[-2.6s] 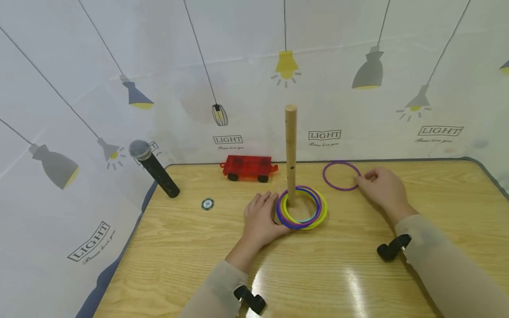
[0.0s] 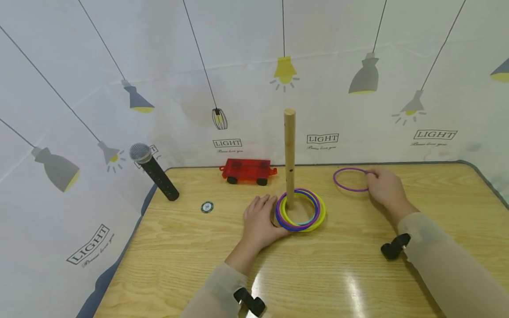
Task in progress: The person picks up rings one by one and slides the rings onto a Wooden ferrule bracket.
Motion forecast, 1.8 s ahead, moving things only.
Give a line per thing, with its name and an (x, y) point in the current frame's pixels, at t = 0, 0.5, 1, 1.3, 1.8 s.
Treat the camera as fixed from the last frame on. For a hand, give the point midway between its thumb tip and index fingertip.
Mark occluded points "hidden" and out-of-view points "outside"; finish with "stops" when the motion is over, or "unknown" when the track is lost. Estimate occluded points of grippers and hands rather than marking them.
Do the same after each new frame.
purple plastic ring: (353, 179) (343, 165) (335, 150) (331, 139) (328, 111)
right hand: (363, 170) (353, 154) (345, 138) (341, 127) (339, 101)

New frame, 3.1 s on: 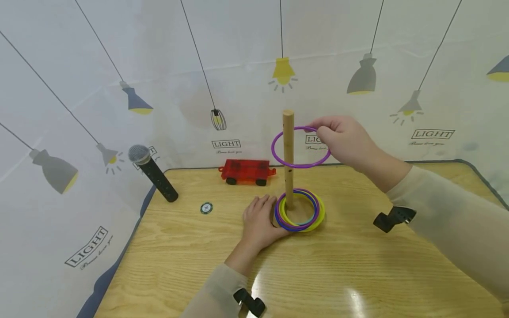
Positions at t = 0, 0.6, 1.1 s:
purple plastic ring: hidden (300, 184) (300, 200)

